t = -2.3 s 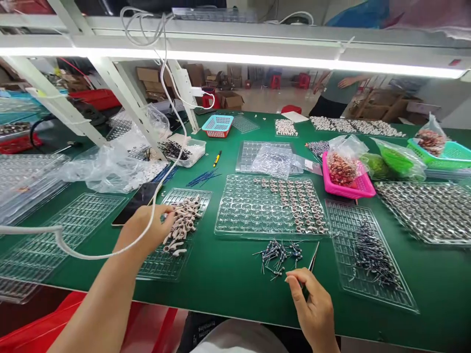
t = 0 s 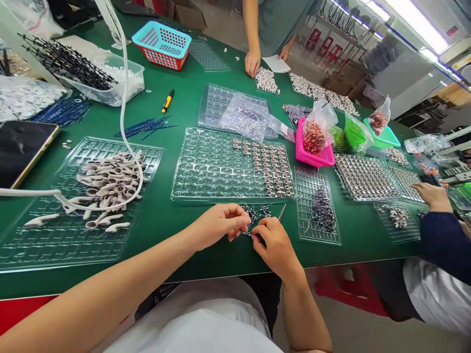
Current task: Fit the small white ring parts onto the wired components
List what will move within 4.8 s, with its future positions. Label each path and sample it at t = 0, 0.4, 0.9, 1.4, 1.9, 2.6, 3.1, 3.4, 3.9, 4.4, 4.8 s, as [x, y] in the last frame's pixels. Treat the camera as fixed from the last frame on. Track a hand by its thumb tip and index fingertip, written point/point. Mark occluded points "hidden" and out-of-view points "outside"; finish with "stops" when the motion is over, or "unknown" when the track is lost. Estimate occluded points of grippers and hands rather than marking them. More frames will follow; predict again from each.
white earbud shell: hidden hidden hidden hidden hidden hidden hidden [241, 228] [247, 222] stops
small dark wired component: [249, 233] [251, 233] [253, 236] [253, 235] [253, 234] [257, 230] [256, 233] [259, 230] stops
left hand: [253, 219]/[245, 226] [245, 215]/[247, 220] [253, 234]/[244, 243] [254, 232]/[245, 241] [255, 230]/[244, 234] [244, 222]/[239, 229] [251, 231]/[250, 236] [246, 227]/[246, 233] [248, 226]/[256, 223] stops
right hand: [256, 234]/[252, 235] [262, 237]/[259, 237] [256, 243]/[257, 237] [256, 240]/[256, 237] [257, 240]/[257, 237] [264, 237]/[262, 239] [262, 238]/[261, 240] [268, 237]/[266, 238] stops

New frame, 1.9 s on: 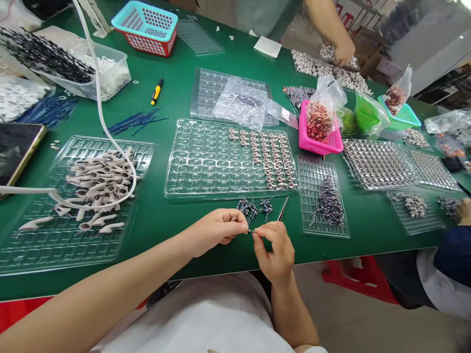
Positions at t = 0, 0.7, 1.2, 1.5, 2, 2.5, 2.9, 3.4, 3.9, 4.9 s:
white earbud shell: hidden hidden hidden [238, 224] [245, 218] [248, 221] stops
small dark wired component: [251, 230] [255, 226] [255, 229] [258, 227] [261, 223] stops
left hand: [252, 227]/[242, 231] [241, 219]/[236, 226] [249, 228]/[248, 233] [243, 223]/[243, 230] [246, 223]/[255, 219] [246, 225]/[259, 219] [246, 224]/[258, 217] [250, 220]/[252, 225] [253, 221]/[253, 223] [252, 222]/[253, 221]
right hand: [257, 237]/[256, 233] [264, 233]/[262, 235] [262, 234]/[260, 236] [268, 233]/[266, 234] [270, 232]/[269, 233] [267, 232]/[266, 232] [268, 232]/[266, 232] [270, 231]/[268, 231] [270, 230]/[266, 231] [266, 231]/[264, 231]

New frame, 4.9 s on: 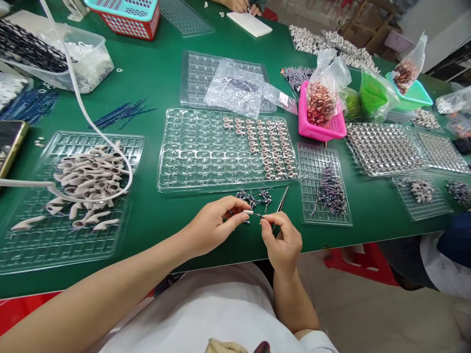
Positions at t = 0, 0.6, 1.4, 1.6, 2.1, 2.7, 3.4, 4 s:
white earbud shell: [248, 212] [249, 211] [253, 220] [255, 220] [255, 221] [254, 222] [255, 218] [44, 176]
left hand: [250, 214]/[251, 212] [249, 212]/[250, 212] [250, 221]/[257, 220] [250, 222]/[256, 219] [251, 224]/[257, 221] [251, 223]/[256, 222] [247, 220]/[249, 222] [51, 172]/[61, 169]

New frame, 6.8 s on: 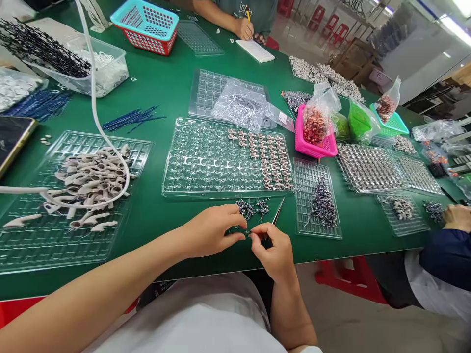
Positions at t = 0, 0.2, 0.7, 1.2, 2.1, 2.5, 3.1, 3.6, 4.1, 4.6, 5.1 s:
small dark wired component: [248, 232] [249, 232] [249, 228] [250, 229] [253, 231] [255, 229] [261, 225] [259, 224] stops
left hand: [242, 236]/[245, 231] [243, 234]/[244, 234] [244, 226]/[246, 231] [250, 226]/[243, 234] [251, 228]/[242, 235] [245, 228]/[243, 233] [243, 221]/[251, 218] [253, 232]/[250, 230] [255, 232]/[248, 230] [256, 228]/[247, 227] [252, 229]/[248, 227]
right hand: [255, 235]/[252, 236] [257, 234]/[254, 234] [254, 232]/[251, 229] [255, 235]/[253, 230] [261, 236]/[259, 236] [265, 234]/[263, 236] [272, 230]/[269, 231] [269, 232]/[267, 231] [265, 233]/[264, 231] stops

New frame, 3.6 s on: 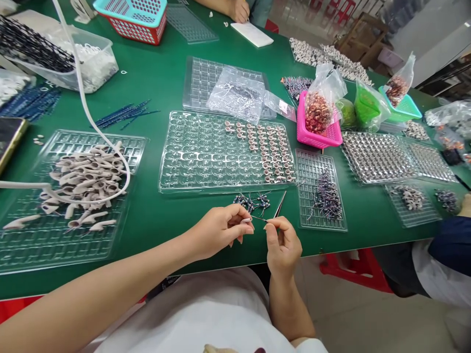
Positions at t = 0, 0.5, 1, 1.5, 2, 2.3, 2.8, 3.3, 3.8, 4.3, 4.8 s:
white earbud shell: [245, 221] [246, 220] [245, 218] [246, 218] [249, 221] [248, 222] [249, 224] [253, 225] [253, 228] [250, 229] [250, 233]
left hand: [254, 228]/[250, 225] [255, 228]/[248, 225] [256, 224]/[247, 223] [252, 224]/[248, 222] [252, 226]/[252, 221] [250, 227]/[252, 221] [250, 228]/[252, 223] [253, 232]/[256, 225] [256, 234]/[256, 227] [252, 234]/[253, 229] [251, 240]/[258, 221]
right hand: [270, 227]/[268, 226] [266, 228]/[264, 226] [265, 229]/[264, 228] [265, 228]/[263, 229] [261, 227]/[258, 230] [260, 227]/[257, 230] [257, 229]/[255, 232] [256, 231]/[257, 226] [257, 233]/[256, 229] [255, 234]/[254, 231] [257, 234]/[256, 237]

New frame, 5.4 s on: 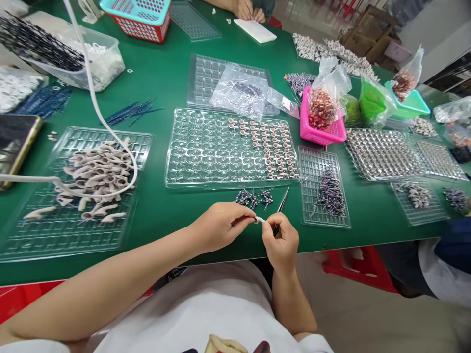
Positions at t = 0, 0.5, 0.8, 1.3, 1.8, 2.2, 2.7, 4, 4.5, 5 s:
white earbud shell: [260, 220] [143, 162] hidden hidden hidden hidden hidden hidden hidden hidden
small dark wired component: hidden hidden hidden hidden hidden hidden [254, 207] [256, 220] stops
left hand: [251, 218]/[257, 220] [140, 164]/[147, 164] [81, 143]/[83, 144] [236, 136]/[234, 134] [251, 132]/[247, 136] [256, 197]/[257, 190] [244, 197]/[246, 197] [253, 220]/[252, 222] [253, 218]/[247, 224] [255, 217]/[246, 223]
right hand: [267, 224]/[267, 231] [263, 225]/[260, 224] [262, 226]/[258, 226] [261, 226]/[257, 228] [269, 226]/[265, 226] [268, 215]/[262, 213] [264, 215]/[257, 214] [263, 221]/[257, 222] stops

